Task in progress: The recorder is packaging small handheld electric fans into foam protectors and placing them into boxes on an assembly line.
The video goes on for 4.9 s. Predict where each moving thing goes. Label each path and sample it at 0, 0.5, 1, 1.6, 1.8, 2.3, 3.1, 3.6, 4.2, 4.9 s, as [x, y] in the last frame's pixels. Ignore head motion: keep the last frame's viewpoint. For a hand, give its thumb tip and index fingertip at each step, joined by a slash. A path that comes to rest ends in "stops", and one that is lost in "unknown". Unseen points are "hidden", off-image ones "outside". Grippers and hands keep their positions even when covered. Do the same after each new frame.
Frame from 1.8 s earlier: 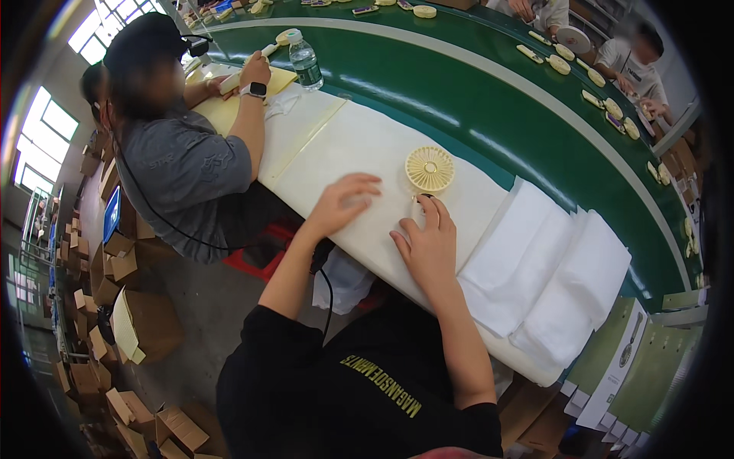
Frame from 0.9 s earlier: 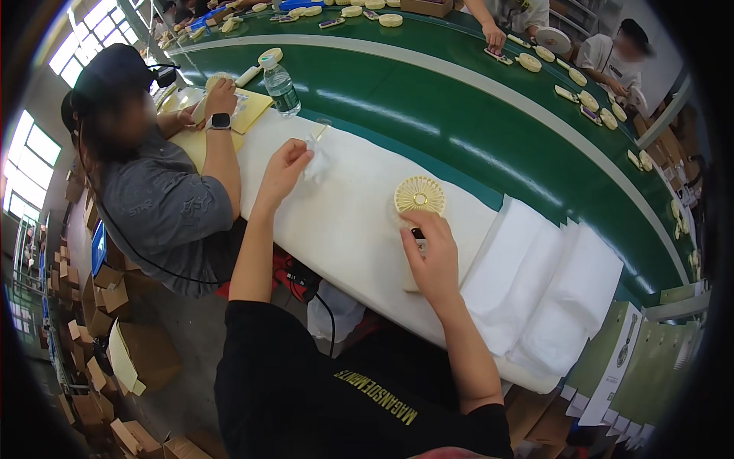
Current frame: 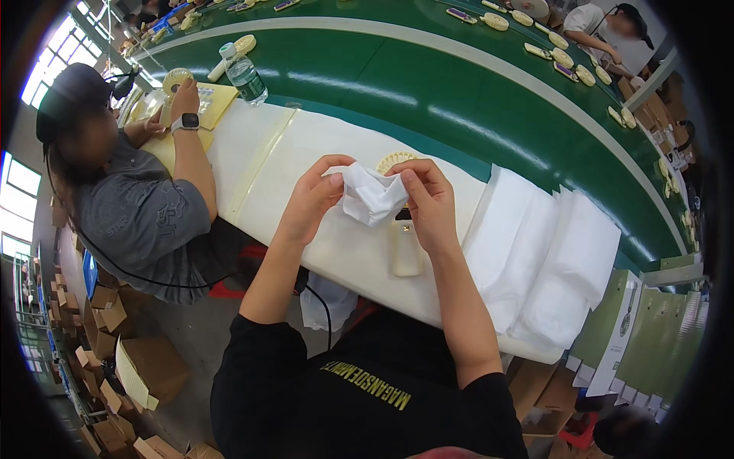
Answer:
white wiping cloth: [370, 193] [377, 189] [400, 190] [410, 182] [431, 173] [422, 172] [466, 168] [453, 167] [451, 167] [461, 200]
clear plastic bottle with green label: [244, 75] [244, 75] [244, 75] [244, 75] [244, 75] [251, 74] [387, 166] [379, 162] [376, 162] [283, 155]
left hand: [349, 177]/[354, 178] [370, 175]/[376, 162] [367, 162]/[371, 152] [399, 186]/[404, 171] [341, 123]/[332, 107] [268, 77]/[235, 67] [366, 193]/[387, 135] [348, 189]/[378, 127] [346, 186]/[382, 126] [311, 169]/[264, 138]
right hand: [403, 173]/[394, 172] [393, 184]/[386, 171] [418, 165]/[406, 158] [428, 157]/[410, 153] [434, 162]/[420, 165] [411, 168]/[405, 171] [440, 172]/[438, 150] [418, 173]/[418, 150] [413, 173]/[416, 151] [464, 184]/[453, 165]

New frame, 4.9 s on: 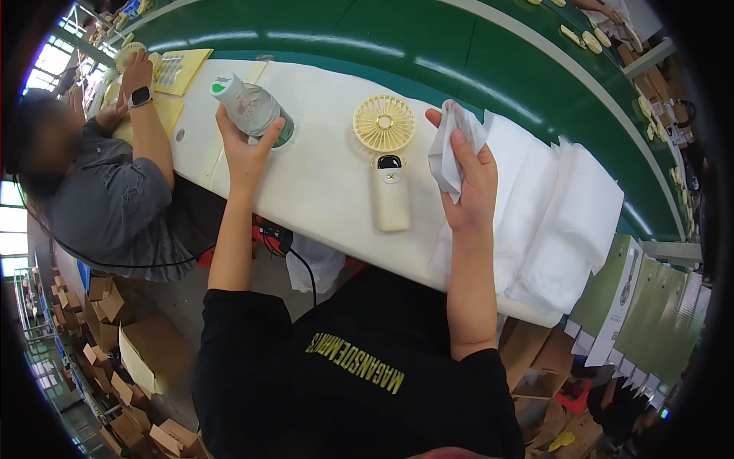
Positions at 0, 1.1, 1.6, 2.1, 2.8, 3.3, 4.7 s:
cream handheld fan: [388, 161] [428, 210] [432, 203] [436, 193] [449, 211] [456, 210] [474, 211]
white wiping cloth: [454, 147] [500, 190] [487, 186] [465, 201] [477, 231] [478, 232] [506, 246]
left hand: [284, 123]/[232, 96] [445, 210]/[471, 142] [445, 211]/[465, 143] [445, 207]/[432, 135] [461, 232]/[439, 155] [472, 229]/[445, 152] [480, 237]/[462, 148]
right hand: [456, 131]/[443, 110] [491, 197]/[488, 180] [477, 201]/[475, 182] [455, 216]/[457, 192] [446, 242]/[461, 218] [452, 236]/[462, 217] [468, 233]/[487, 225]

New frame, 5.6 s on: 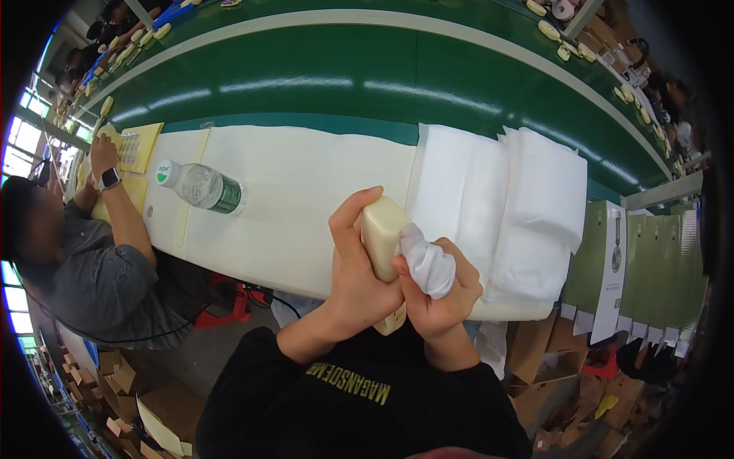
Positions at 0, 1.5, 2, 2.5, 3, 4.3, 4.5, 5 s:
cream handheld fan: [384, 250] [383, 251] [367, 245] [344, 232] [512, 253] [514, 246] [509, 214] [559, 380]
white wiping cloth: [428, 263] [428, 267] [437, 258] [346, 233] [287, 217] stops
white foam sleeve: hidden hidden hidden [447, 216] [447, 216] [519, 192] [515, 200] [563, 383]
left hand: [419, 261]/[373, 193] [417, 258]/[373, 192] [395, 252]/[348, 180] [354, 234]/[371, 202] [433, 293]/[437, 285] [474, 306]/[485, 288] [475, 285]/[474, 250] [565, 320]/[600, 315]
right hand: [396, 256]/[407, 252] [397, 254]/[414, 254] [407, 244]/[419, 233] [378, 180]/[378, 181] [531, 268]/[478, 258] [513, 276]/[536, 241] [493, 289]/[521, 258] [567, 392]/[597, 396]

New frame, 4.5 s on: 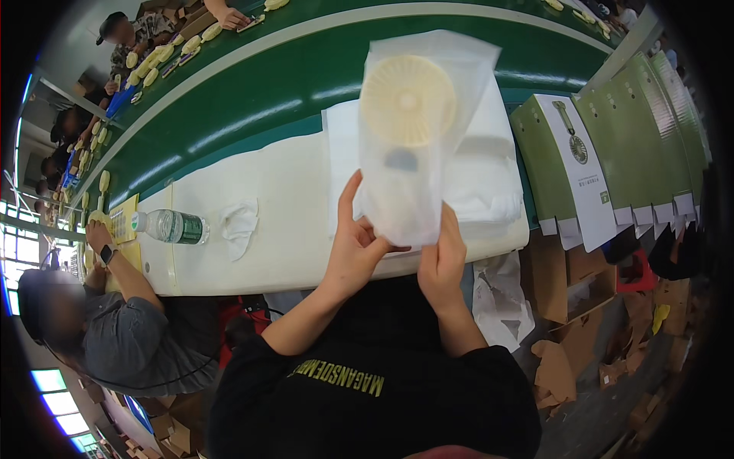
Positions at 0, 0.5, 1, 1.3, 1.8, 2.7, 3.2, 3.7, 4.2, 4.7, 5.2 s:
cream handheld fan: [405, 149] [553, 305] [620, 288] [552, 23] outside hidden hidden hidden hidden hidden hidden
cream handheld fan: hidden hidden hidden hidden hidden [176, 208] [116, 217] [360, 164] [382, 158] [459, 179] [424, 268]
white foam sleeve: [415, 135] [559, 307] [623, 292] [544, 32] outside hidden hidden hidden hidden hidden hidden
white foam sleeve: hidden hidden hidden hidden hidden [346, 192] [346, 192] [346, 192] [346, 192] [346, 192] [365, 173]
green and white product box: [569, 168] [569, 168] [584, 162] [549, 15] [419, 12] [423, 5] stops
left hand: [399, 229]/[389, 198] [537, 236]/[575, 213] [539, 185]/[589, 164] [518, 60]/[511, 5] [405, 19]/outside [174, 246]/[159, 236] [134, 262]/[144, 229] [309, 218]/[350, 199] [334, 208]/[373, 203] [376, 251]/[373, 243] [373, 241]/[371, 242]
right hand: [424, 228]/[439, 186] [570, 316]/[616, 309] [661, 319]/[669, 284] [606, 130]/[654, 107] [482, 196]/[489, 173] [494, 194]/[497, 170] [503, 204]/[510, 182] [357, 236]/[382, 162] [419, 205]/[420, 156] [462, 192]/[438, 172] [452, 281]/[405, 255]

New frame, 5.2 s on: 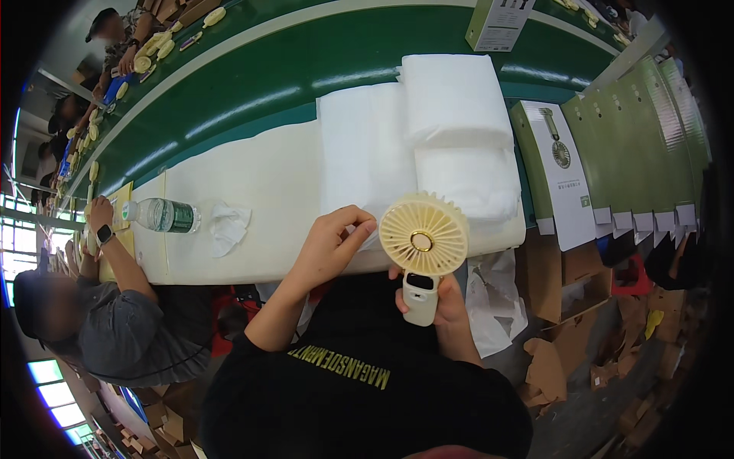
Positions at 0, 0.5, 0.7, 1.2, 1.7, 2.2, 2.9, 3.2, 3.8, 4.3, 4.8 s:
cream handheld fan: [422, 258] [413, 196] [438, 189] [525, 294] [576, 248] [557, 45] hidden hidden hidden hidden hidden
white foam sleeve: [365, 161] [389, 184] [419, 157] [525, 304] [576, 253] [600, 37] outside outside hidden hidden hidden
green and white product box: [555, 170] [555, 170] [555, 170] [555, 170] [569, 158] [583, 31] [472, 1] stops
left hand: [371, 230]/[370, 231] [400, 256]/[397, 254] [421, 260]/[405, 209] [459, 320]/[484, 306] [535, 175]/[573, 163] [543, 72]/[540, 15] [433, 19]/outside [342, 112]/[341, 90] [338, 160]/[330, 135] [332, 160]/[329, 147] [329, 159]/[323, 156]
right hand: [450, 271]/[403, 244] [416, 236]/[446, 192] [436, 228]/[459, 188] [489, 300]/[526, 312] [572, 261]/[574, 233] [599, 170]/[650, 158] [506, 173]/[510, 160] [512, 176]/[514, 163] [522, 175]/[520, 165] [522, 176]/[521, 165] unknown

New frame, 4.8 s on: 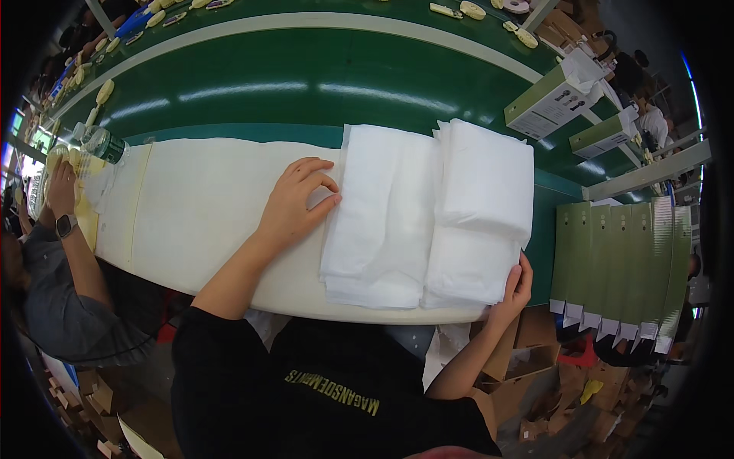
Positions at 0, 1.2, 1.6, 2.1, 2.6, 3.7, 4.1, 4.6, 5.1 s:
cream handheld fan: hidden [174, 195] [181, 184] [486, 295] [447, 328] [480, 218] [528, 377] [590, 405] hidden
white foam sleeve: [381, 216] [381, 216] [381, 216] [381, 216] [376, 216] [468, 222] [531, 380] [588, 408] [580, 33]
left hand: [334, 200]/[329, 194] [202, 197]/[190, 175] [165, 222]/[186, 216] [367, 323]/[369, 311] [375, 275]/[375, 270] [428, 305]/[432, 268] [605, 374]/[638, 359] [668, 267]/[697, 277] [565, 82]/[561, 40]

